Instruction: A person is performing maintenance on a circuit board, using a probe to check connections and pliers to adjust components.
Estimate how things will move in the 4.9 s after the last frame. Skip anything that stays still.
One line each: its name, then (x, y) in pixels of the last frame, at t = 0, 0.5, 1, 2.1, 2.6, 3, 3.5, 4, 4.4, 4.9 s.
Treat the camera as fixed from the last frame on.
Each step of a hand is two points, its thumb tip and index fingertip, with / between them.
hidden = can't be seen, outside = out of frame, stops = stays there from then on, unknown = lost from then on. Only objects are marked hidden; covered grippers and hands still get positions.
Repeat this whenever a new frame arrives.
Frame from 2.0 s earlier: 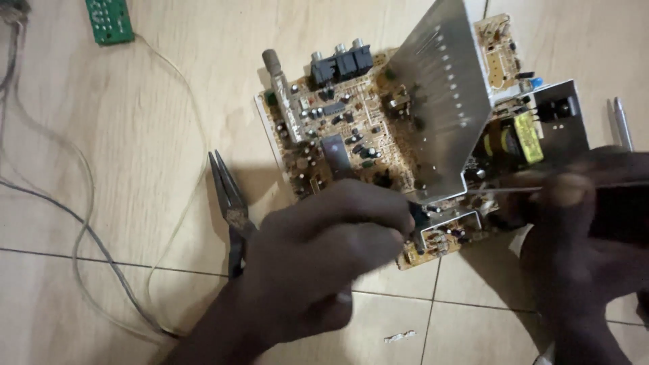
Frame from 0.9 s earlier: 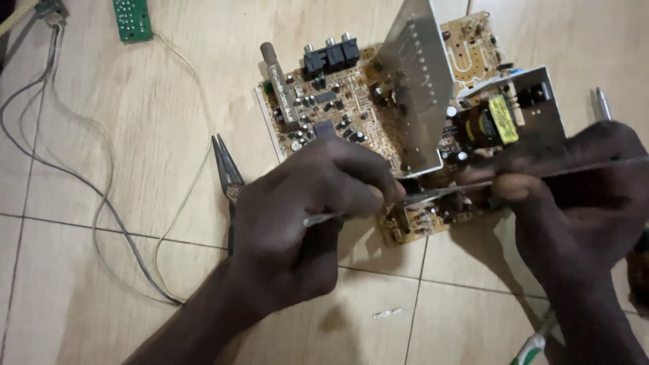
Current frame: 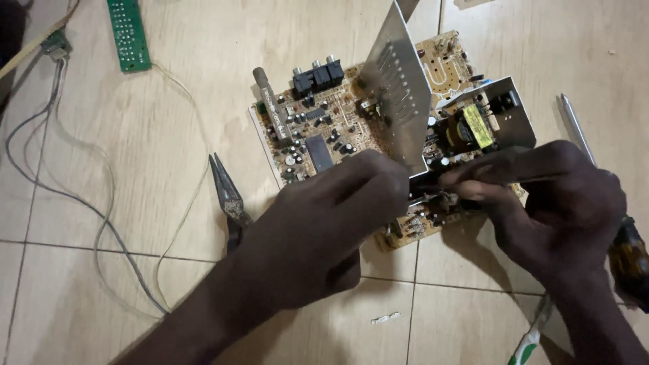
circuit board with metal heat sinks: (389, 142) (390, 132) (378, 129) (370, 124) (370, 127) (368, 125) (370, 126) (372, 126) (369, 123) (377, 132)
long thin metal probe: (522, 179) (525, 174) (513, 168) (504, 182) (506, 193) (504, 190) (501, 187) (495, 182) (484, 185) (500, 198)
thin metal probe with looped end: (361, 204) (338, 194) (330, 165) (312, 158) (312, 163) (308, 175) hidden hidden hidden hidden
black cloth strip: (425, 185) (415, 178) (401, 178) (396, 174) (393, 179) (392, 175) (392, 178) (392, 180) (387, 177) (398, 189)
left hand: (327, 240)/(385, 216) (326, 183)/(359, 194) (304, 174)/(338, 164) (298, 153)/(320, 155) (292, 168)/(324, 161) (305, 157)/(332, 185) (301, 161)/(327, 186) (304, 167)/(329, 188) (306, 170)/(330, 189) (305, 175)/(329, 190)
right hand: (460, 167)/(466, 175) (472, 161)/(460, 175) (473, 153)/(460, 172) (496, 161)/(476, 193) (493, 168)/(466, 200) (493, 164)/(464, 191) (466, 173)/(449, 194) (469, 165)/(456, 192) (457, 175)/(476, 179) (468, 182)/(457, 210)

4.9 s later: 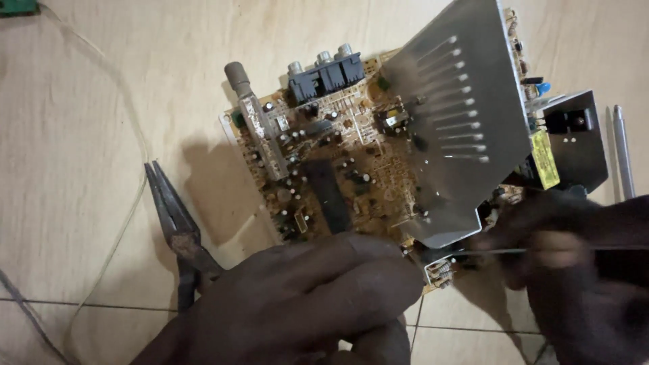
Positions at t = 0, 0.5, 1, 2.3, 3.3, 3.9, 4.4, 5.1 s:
circuit board with metal heat sinks: (406, 158) (410, 163) (404, 162) (408, 161) (409, 166) (407, 162) (416, 143) (413, 149)
long thin metal probe: (563, 249) (575, 247) (566, 264) (582, 251) (575, 295) (600, 256) outside outside
black cloth strip: (438, 252) (444, 258) (436, 260) (441, 257) (455, 267) (463, 263) (520, 265) (528, 289)
left hand: (312, 312)/(344, 285) (312, 312)/(345, 286) (309, 301)/(342, 283) (317, 292)/(352, 279) (306, 296)/(341, 287) (325, 311)/(364, 306) (420, 356)/outside outside
right hand: (519, 222)/(494, 251) (549, 224)/(510, 271) (531, 237)/(512, 281) (595, 240)/(560, 249) (540, 243)/(501, 251) (590, 219)/(532, 249) (648, 210)/(629, 244) outside/(636, 249)

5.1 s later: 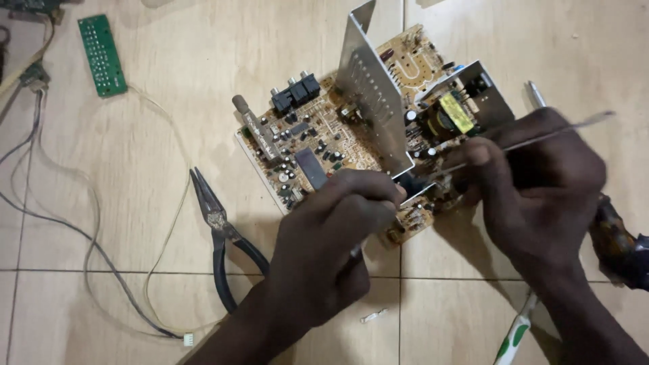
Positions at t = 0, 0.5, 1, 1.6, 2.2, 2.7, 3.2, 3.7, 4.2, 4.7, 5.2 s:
circuit board with metal heat sinks: (372, 139) (376, 136) (376, 136) (376, 136) (381, 138) (387, 137) (373, 139) (365, 141) stops
long thin metal probe: (517, 145) (572, 131) (547, 138) (540, 169) (585, 183) (504, 206) (497, 209) (487, 232) (488, 224) (486, 218) (486, 218)
thin metal probe with looped end: (370, 235) (339, 247) (371, 226) (376, 194) (371, 179) (399, 210) (379, 217) (367, 209) (374, 208) (381, 206) (382, 207)
black cloth strip: (413, 182) (508, 180) (439, 190) (442, 173) (447, 162) (454, 162) (446, 164) (443, 165) (447, 156) (443, 146) (453, 159)
left hand: (354, 247)/(389, 221) (319, 241)/(360, 242) (364, 231)/(401, 214) (374, 183)/(390, 199) (376, 176)/(371, 181) (413, 213)/(412, 211) (390, 215)/(402, 216) (381, 199)/(384, 205) (402, 195)/(396, 208) (396, 197)/(399, 200) (392, 193)/(402, 202)
right hand: (480, 133)/(490, 154) (601, 99)/(583, 155) (503, 139)/(504, 141) (486, 171)/(486, 168) (516, 172)/(524, 173) (478, 181)/(486, 194) (466, 190)/(504, 215) (455, 194)/(491, 229) (457, 183)/(483, 217) (451, 186)/(494, 220) (455, 184)/(496, 222)

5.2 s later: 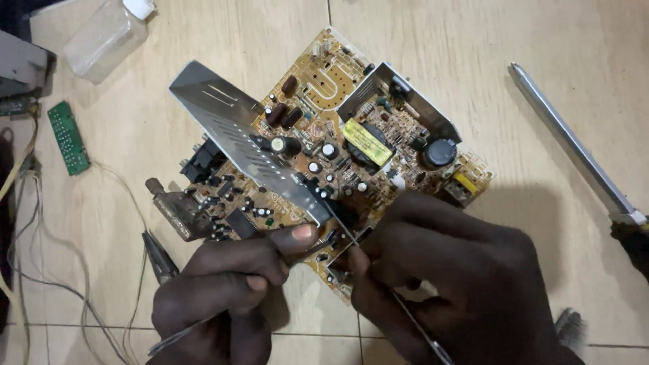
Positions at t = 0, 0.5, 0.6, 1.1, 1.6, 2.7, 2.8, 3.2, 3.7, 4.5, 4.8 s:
circuit board with metal heat sinks: (315, 169) (317, 167) (314, 168) (301, 172) (307, 167) (276, 156) (277, 152) (277, 157) (270, 152) (277, 154) (272, 156)
long thin metal probe: (391, 290) (395, 275) (382, 279) (405, 283) (417, 291) (387, 248) (373, 248) (367, 246) (354, 236) (355, 247) (397, 224)
thin metal probe with looped end: (218, 314) (216, 306) (214, 310) (207, 324) (213, 312) hidden hidden hidden hidden hidden hidden
black cloth strip: (340, 211) (343, 210) (339, 210) (336, 211) (343, 208) (315, 194) (317, 193) (326, 211) (310, 202) (304, 186) (299, 185)
left hand: (249, 283)/(254, 296) (258, 285)/(253, 293) (250, 284)/(250, 291) (245, 288)/(253, 299) (250, 296)/(262, 293) (230, 310)/(260, 298) (233, 306)/(258, 292) (219, 288)/(245, 285) (207, 289)/(245, 290) (238, 297)/(260, 293) (247, 294)/(247, 302)
right hand: (350, 243)/(406, 295) (348, 243)/(396, 289) (339, 239)/(379, 281) (332, 237)/(390, 274) (372, 225)/(441, 243) (360, 236)/(336, 227) (344, 238)/(323, 235) (365, 262)/(348, 251) (332, 267)/(308, 235) (341, 232)/(323, 227) (368, 203)/(357, 223)

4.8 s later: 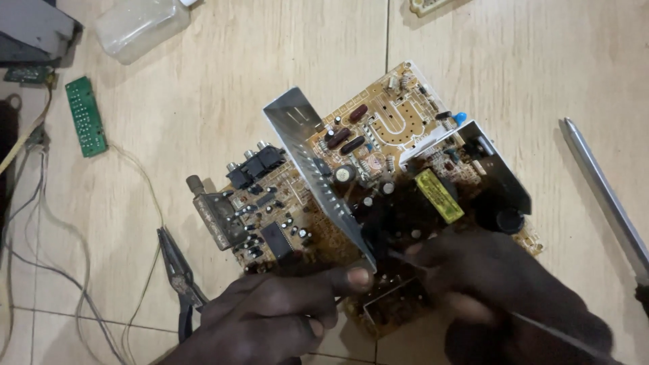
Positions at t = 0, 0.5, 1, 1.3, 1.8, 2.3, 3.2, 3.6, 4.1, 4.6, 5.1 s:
circuit board with metal heat sinks: (367, 203) (363, 200) (361, 206) (362, 206) (359, 204) (355, 207) (344, 218) (324, 235) (319, 262) (288, 299) (274, 282)
long thin metal probe: (492, 304) (462, 292) (477, 295) (465, 291) (478, 293) (495, 290) (484, 287) (471, 293) (468, 306) (465, 313) (419, 329)
thin metal probe with looped end: hidden hidden hidden hidden hidden hidden outside outside (275, 360) outside outside
black cloth strip: (378, 231) (375, 231) (378, 239) (379, 244) (380, 245) (383, 254) (380, 270) (369, 284) (354, 315) (353, 312) (334, 306)
left hand: (323, 348)/(315, 353) (318, 334)/(327, 327) (300, 350)/(310, 348) (306, 356)/(313, 351) (306, 353)/(317, 349) (306, 345)/(313, 348) outside/(302, 348) outside/(301, 347) outside/(311, 350) outside outside
right hand: (470, 278)/(432, 283) (426, 289)/(399, 271) (431, 272)/(407, 260) (421, 270)/(402, 256) (429, 272)/(406, 254) (437, 279)/(415, 254) (439, 275)/(420, 269) (431, 303)/(418, 271) (417, 320)/(405, 279) (459, 325)/(445, 287) (393, 344)/(400, 308)

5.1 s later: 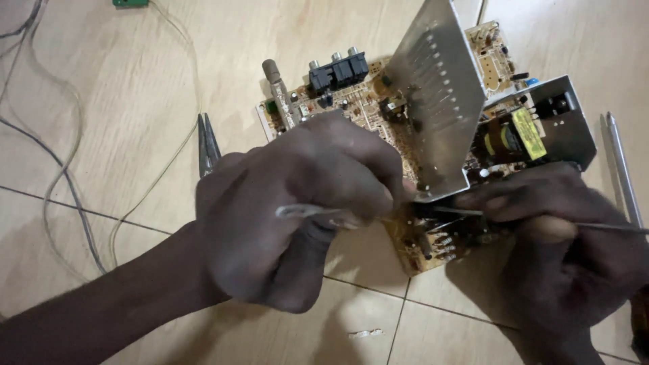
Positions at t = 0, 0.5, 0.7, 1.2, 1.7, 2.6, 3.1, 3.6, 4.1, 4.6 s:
circuit board with metal heat sinks: (424, 148) (406, 144) (408, 143) (405, 136) (409, 134) (409, 135) (411, 132) (407, 133) stops
long thin metal probe: (548, 221) (528, 232) (525, 237) (526, 226) (527, 232) (520, 230) (516, 234) (517, 231) (516, 233) (519, 220)
thin metal probe with looped end: (340, 213) (382, 265) (379, 251) (379, 237) (382, 247) (379, 247) (378, 235) (380, 240) (379, 240) (377, 229)
black cloth strip: (431, 210) (428, 204) (427, 205) (427, 197) (427, 199) (423, 201) stops
left hand: (344, 212)/(388, 219) (394, 230)/(400, 251) (388, 221)/(399, 238) (388, 206)/(402, 228) (398, 217)/(404, 232) (389, 213)/(394, 234) (386, 199)/(400, 226) (385, 203)/(405, 217) (384, 201)/(398, 222) (368, 203)/(387, 220)
right hand: (541, 222)/(496, 220) (489, 231)/(496, 235) (452, 263)/(481, 232) (507, 226)/(474, 230) (495, 227)/(463, 216) (492, 231)/(462, 223) (485, 236)/(451, 216) (493, 239)/(460, 227) (476, 234)/(452, 220) (474, 191)/(482, 231)

